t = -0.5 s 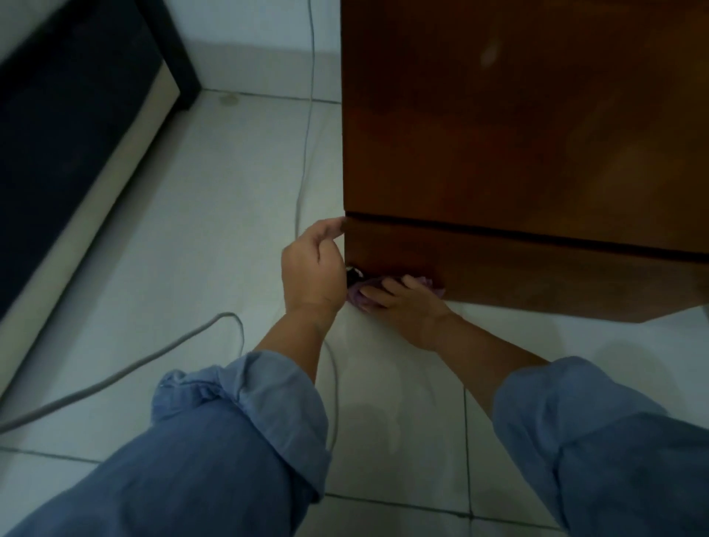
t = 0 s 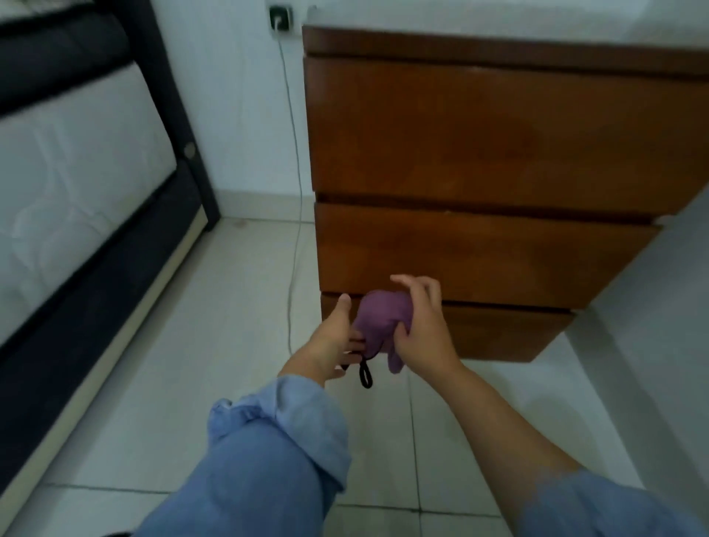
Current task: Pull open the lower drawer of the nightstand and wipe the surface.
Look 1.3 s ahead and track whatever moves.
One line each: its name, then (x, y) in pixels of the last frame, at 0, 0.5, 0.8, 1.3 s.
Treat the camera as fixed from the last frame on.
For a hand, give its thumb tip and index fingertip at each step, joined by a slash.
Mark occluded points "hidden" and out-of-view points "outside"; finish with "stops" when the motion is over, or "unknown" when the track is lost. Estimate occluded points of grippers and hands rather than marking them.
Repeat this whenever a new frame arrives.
purple cloth: (382, 321) (421, 243) (468, 149) outside
left hand: (347, 297)/(370, 340) (398, 188)/(387, 183) (474, 63)/(457, 57) outside
right hand: (397, 327)/(388, 277) (452, 213)/(451, 189) (507, 74)/(477, 106) outside

